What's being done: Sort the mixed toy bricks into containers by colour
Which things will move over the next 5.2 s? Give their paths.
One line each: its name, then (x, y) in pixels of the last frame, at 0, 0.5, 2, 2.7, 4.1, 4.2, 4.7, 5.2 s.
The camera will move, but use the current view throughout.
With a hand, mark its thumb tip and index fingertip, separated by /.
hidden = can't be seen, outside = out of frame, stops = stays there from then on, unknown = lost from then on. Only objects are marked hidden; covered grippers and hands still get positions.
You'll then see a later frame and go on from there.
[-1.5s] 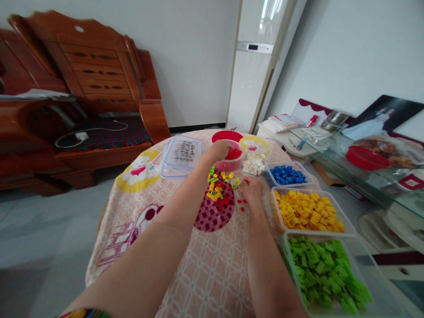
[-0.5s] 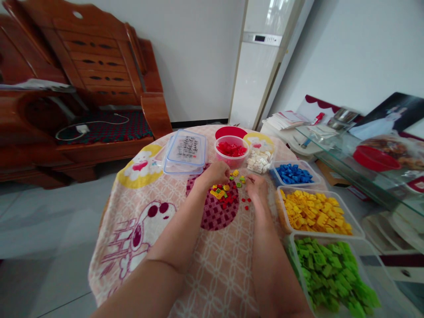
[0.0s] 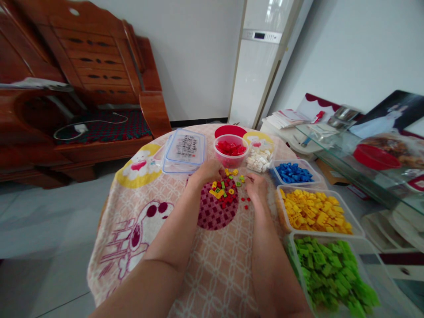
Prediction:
left hand: (218, 180)/(224, 180) (224, 172)/(227, 173) (239, 175)/(239, 174) (245, 172)/(241, 172) (229, 152)/(229, 150) (226, 151)/(226, 148) (232, 156)/(233, 150) (242, 171)/(242, 165)
right hand: (247, 178)/(242, 179) (246, 178)/(242, 179) (239, 173)/(237, 178) (242, 172)/(239, 173) (243, 172)/(240, 174) (242, 172)/(239, 174) (242, 173)/(238, 172) (242, 172)/(239, 168)

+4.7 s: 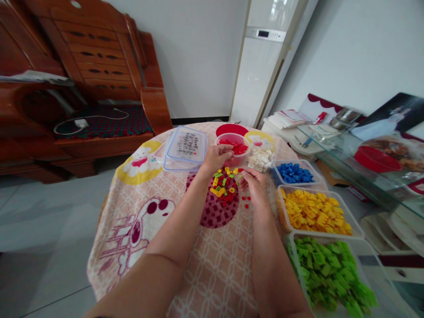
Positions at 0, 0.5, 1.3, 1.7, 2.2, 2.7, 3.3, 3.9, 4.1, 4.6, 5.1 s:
left hand: (234, 154)/(234, 149) (243, 170)/(243, 164) (242, 172)/(244, 163) (230, 152)/(229, 147) (225, 168)/(228, 168) (219, 177)/(222, 174) (224, 175)/(227, 176) (226, 151)/(226, 148) (229, 151)/(228, 147) (221, 178)/(226, 179) (222, 176)/(225, 178)

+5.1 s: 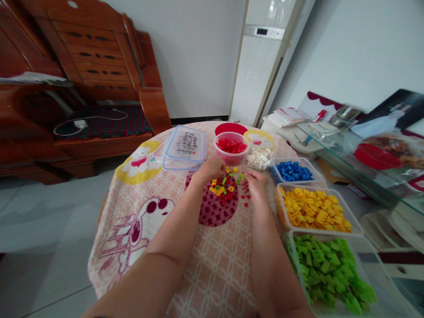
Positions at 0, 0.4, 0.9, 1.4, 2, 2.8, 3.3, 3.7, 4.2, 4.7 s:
left hand: (221, 175)/(224, 177) (227, 154)/(227, 153) (229, 151)/(230, 142) (229, 172)/(233, 174) (229, 173)/(230, 174) (229, 151)/(228, 147) (228, 182)/(231, 181) (226, 185)/(230, 184) (234, 165)/(236, 163) (233, 152)/(231, 141)

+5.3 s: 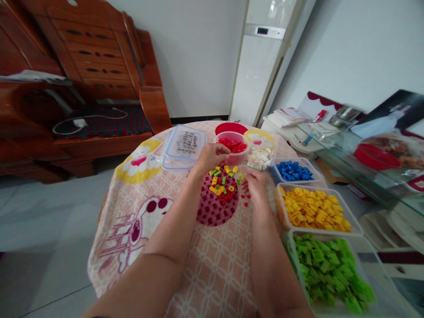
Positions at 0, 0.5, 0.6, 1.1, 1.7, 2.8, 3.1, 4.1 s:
left hand: (227, 158)/(230, 154) (218, 183)/(220, 181) (218, 183)/(220, 180) (229, 157)/(228, 159) (226, 146)/(224, 147) (227, 148)/(226, 147) (234, 154)/(235, 147) (247, 209)/(249, 204)
right hand: (244, 173)/(240, 173) (244, 173)/(240, 172) (244, 173)/(240, 171) (243, 173)/(239, 172) (225, 184)/(218, 185) (248, 169)/(245, 168) (256, 168)/(254, 168) (258, 170)/(256, 171)

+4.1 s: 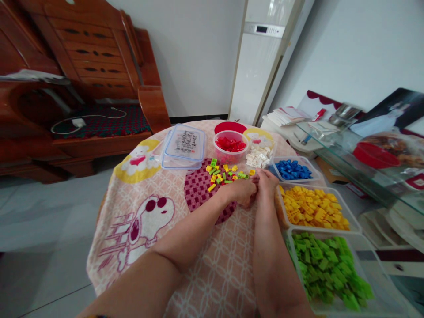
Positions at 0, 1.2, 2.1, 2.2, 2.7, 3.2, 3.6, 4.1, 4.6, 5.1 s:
left hand: (246, 207)/(248, 203) (237, 190)/(239, 189) (231, 151)/(233, 146) (231, 152)/(233, 145) (237, 163)/(240, 164) (239, 179)/(239, 180) (227, 181)/(233, 182) (230, 180)/(233, 181) (232, 161)/(234, 160) (222, 151)/(223, 149)

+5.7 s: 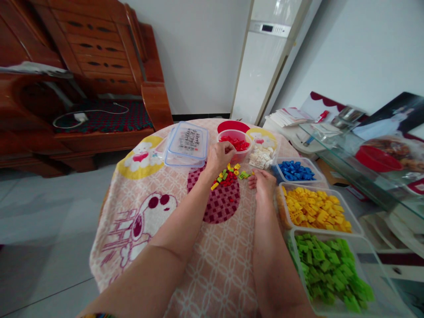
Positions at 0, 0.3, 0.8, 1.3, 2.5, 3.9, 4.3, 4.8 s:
left hand: (233, 152)/(235, 153) (237, 174)/(239, 176) (233, 175)/(235, 176) (236, 166)/(237, 168) (234, 162)/(235, 163) (236, 159)/(240, 159) (227, 148)/(229, 144) (231, 151)/(234, 150)

